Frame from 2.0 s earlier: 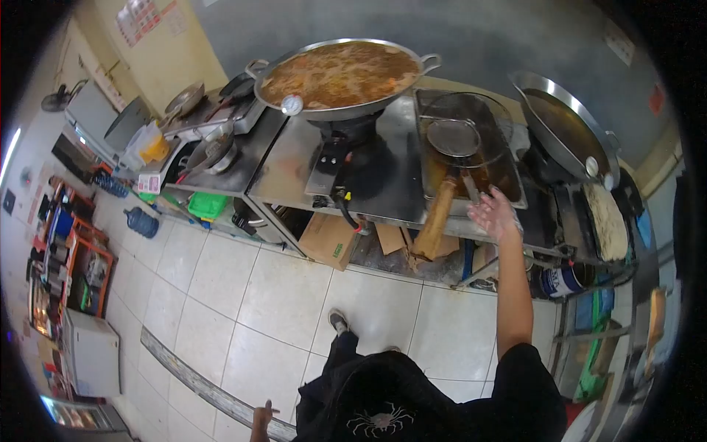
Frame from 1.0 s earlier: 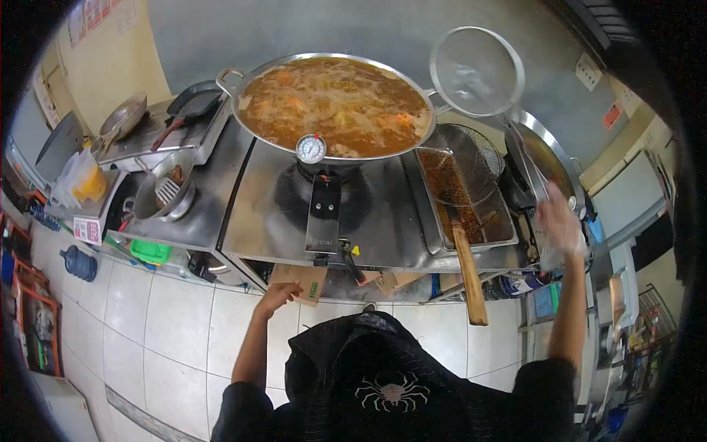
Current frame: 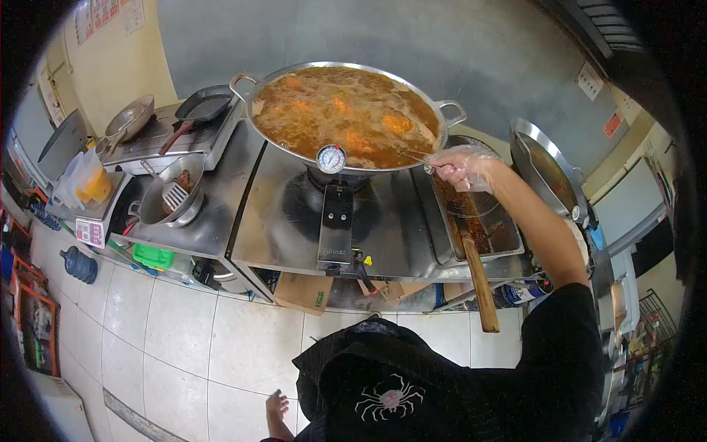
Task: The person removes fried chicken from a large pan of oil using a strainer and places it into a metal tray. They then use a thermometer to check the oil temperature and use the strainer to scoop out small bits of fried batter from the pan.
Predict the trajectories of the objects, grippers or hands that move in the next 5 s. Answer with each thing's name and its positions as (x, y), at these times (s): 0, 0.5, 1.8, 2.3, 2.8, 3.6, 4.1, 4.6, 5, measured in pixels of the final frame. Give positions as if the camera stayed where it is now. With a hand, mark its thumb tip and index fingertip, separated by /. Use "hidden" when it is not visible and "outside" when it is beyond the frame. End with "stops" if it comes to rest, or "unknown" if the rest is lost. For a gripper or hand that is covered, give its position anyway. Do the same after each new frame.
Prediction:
fine mesh skimmer with wire handle: (407, 150) (407, 141) (420, 127) (413, 120) (411, 118) (427, 107) (426, 109) (438, 124) (504, 130)
left hand: (278, 388)/(282, 390) (270, 387)/(271, 388) (280, 387)/(282, 388) (282, 387)/(284, 389) (289, 399)/(291, 407) (285, 396)/(291, 400) (285, 398)/(290, 404) (273, 385)/(274, 393) (318, 346)/(319, 359)
right hand: (433, 158)/(436, 164) (443, 157)/(447, 161) (469, 152)/(471, 157) (470, 151)/(474, 153) (477, 155)/(485, 152) (462, 133)/(470, 139) (483, 148)/(480, 140) (487, 191)/(488, 178) (528, 208)/(519, 199)

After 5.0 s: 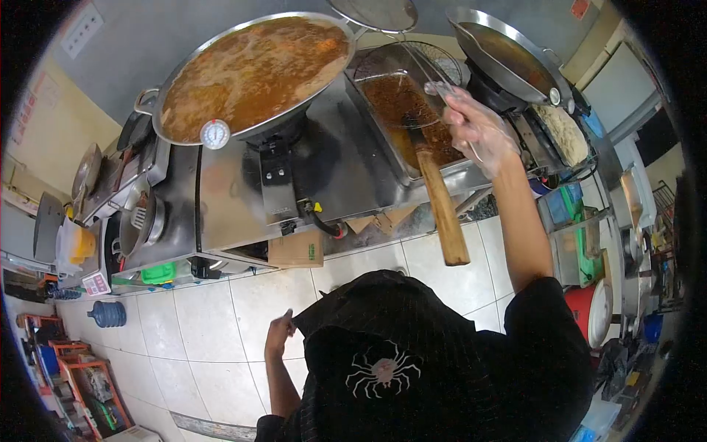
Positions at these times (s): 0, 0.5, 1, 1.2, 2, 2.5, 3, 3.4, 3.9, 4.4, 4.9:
fine mesh skimmer with wire handle: (378, 13) (452, 85) (456, 78) (462, 78) outside outside (328, 18) (320, 7) (318, 31) (315, 74) (300, 47)
large wire strainer with wooden handle: (418, 138) (418, 138) (419, 149) (414, 152) stops
left hand: (290, 309)/(296, 322) (407, 189)/(425, 192) (397, 183)/(419, 180) (387, 202)/(405, 201) (325, 306)/(329, 320) (338, 377)/(343, 380) (338, 373)/(344, 370) (350, 381)/(356, 379) (345, 374)/(350, 371) stops
right hand: (453, 98)/(446, 90) (493, 179)/(491, 169) (491, 186)/(490, 179) (495, 191)/(494, 182) (454, 32)/(447, 20) (394, 16)/(388, 10) (391, 11)/(398, 10) (379, 12)/(382, 9) (352, 44)/(363, 52) (339, 62)/(344, 64) (370, 59)/(383, 63)

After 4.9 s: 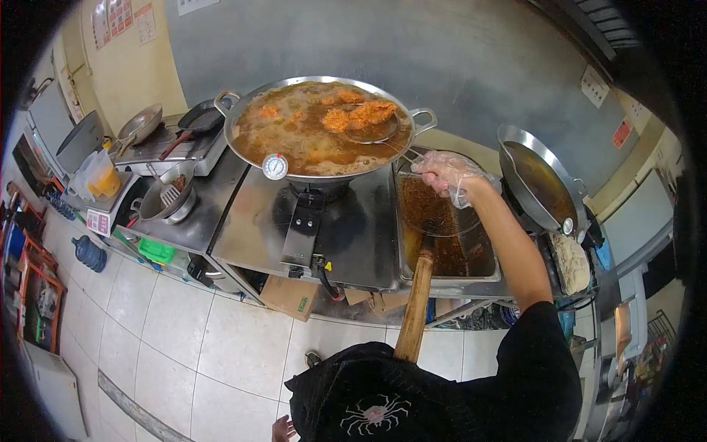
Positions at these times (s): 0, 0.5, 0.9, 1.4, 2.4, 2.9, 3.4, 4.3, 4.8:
fine mesh skimmer with wire handle: (371, 128) (395, 118) (382, 94) (393, 85) (466, 197) (453, 214) (441, 200) (476, 127) (387, 81)
left hand: (291, 418)/(292, 414) (284, 407)/(290, 409) (283, 406)/(289, 409) (276, 398)/(282, 402) (268, 373)/(268, 380) (278, 389)/(280, 399) (275, 376)/(280, 385) (289, 281)/(291, 284) (294, 271)/(295, 276)
right hand: (420, 162)/(429, 169) (437, 151)/(436, 154) (451, 156)/(454, 149) (453, 165)/(458, 154) (470, 286)/(476, 277) (467, 268)/(464, 270) (465, 270)/(459, 273) (508, 260)/(508, 250) (449, 129)/(457, 128)

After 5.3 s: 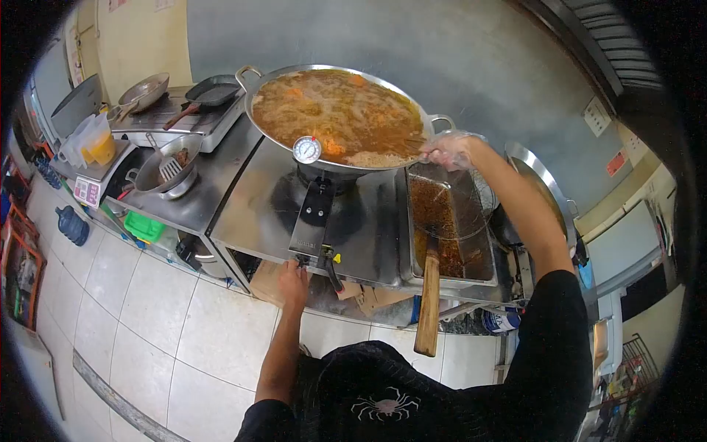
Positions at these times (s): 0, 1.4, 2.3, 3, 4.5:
fine mesh skimmer with wire handle: (411, 154) (403, 116) (414, 121) (493, 168) (481, 105)
large wire strainer with wooden handle: (432, 252) (432, 252) (436, 252) (453, 266) (451, 239)
small scoop of fried chicken: hidden (400, 103) (407, 108) (493, 158) (446, 199)
left hand: (304, 265)/(298, 262) (317, 338)/(314, 335) (448, 307)/(450, 311) (481, 331)/(478, 330) (478, 331)/(478, 315)
right hand: (430, 148)/(424, 152) (451, 156)/(454, 163) (461, 164)/(463, 171) (554, 229)/(545, 230) (530, 204)/(529, 209)

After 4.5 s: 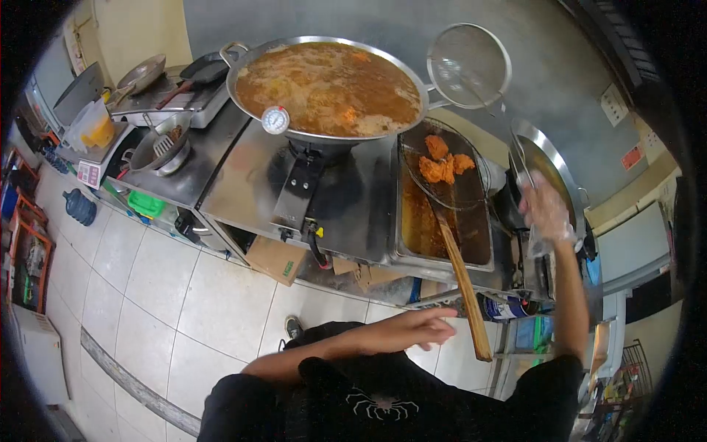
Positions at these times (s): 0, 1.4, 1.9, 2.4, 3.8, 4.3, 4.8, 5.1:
fine mesh skimmer with wire handle: (470, 67) (339, 116) (358, 108) (383, 96) (399, 97) (450, 130) (486, 159) (476, 158)
large scoop of fried chicken: hidden hidden (356, 84) (386, 85) (380, 78) (415, 94) (479, 138) (444, 171)
left hand: (446, 329)/(454, 308) (283, 141)/(262, 135) (289, 150)/(257, 126) (293, 151)/(259, 125) (420, 312)/(433, 308) (476, 272)/(481, 281) (484, 282)/(481, 282) (488, 288)/(484, 286)
right hand: (527, 184)/(527, 190) (365, 130)/(365, 137) (391, 125)/(392, 131) (412, 118)/(408, 126) (453, 146)/(463, 159) (507, 193)/(504, 194) (535, 232)/(538, 228) (518, 226)/(523, 220)

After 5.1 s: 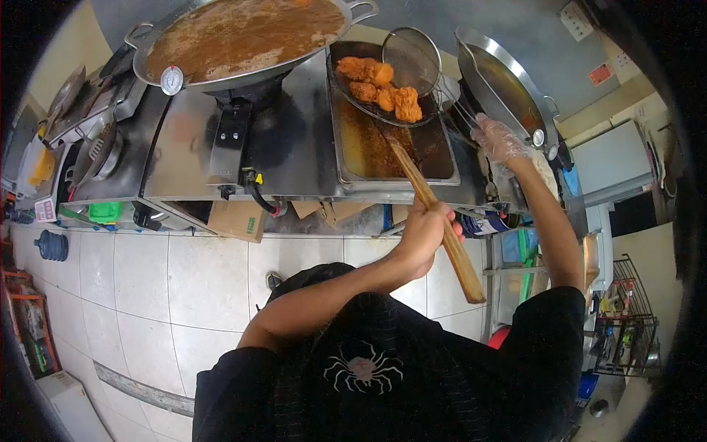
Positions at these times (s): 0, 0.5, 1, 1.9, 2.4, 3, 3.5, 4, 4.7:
fine mesh skimmer with wire handle: (412, 62) (435, 39) outside (223, 29) (204, 21) (238, 6) outside (408, 32) (421, 69)
scoop of fried chicken: hidden hidden hidden (216, 22) (204, 10) outside outside (409, 20) (395, 69)
left hand: (449, 203)/(444, 201) (407, 200)/(416, 210) (187, 279)/(195, 298) (248, 366)/(260, 373) (245, 356)/(258, 362) (237, 327)/(247, 328) (240, 308)/(248, 310) (236, 242)/(248, 238) (482, 210)/(478, 216)
right hand: (477, 130)/(481, 123) (487, 144)/(490, 141) (423, 7)/outside (251, 25)/(252, 30) (271, 25)/(264, 17) (305, 14)/(310, 20) (369, 13)/(375, 27) (513, 94)/(524, 107) (497, 121)/(503, 116)

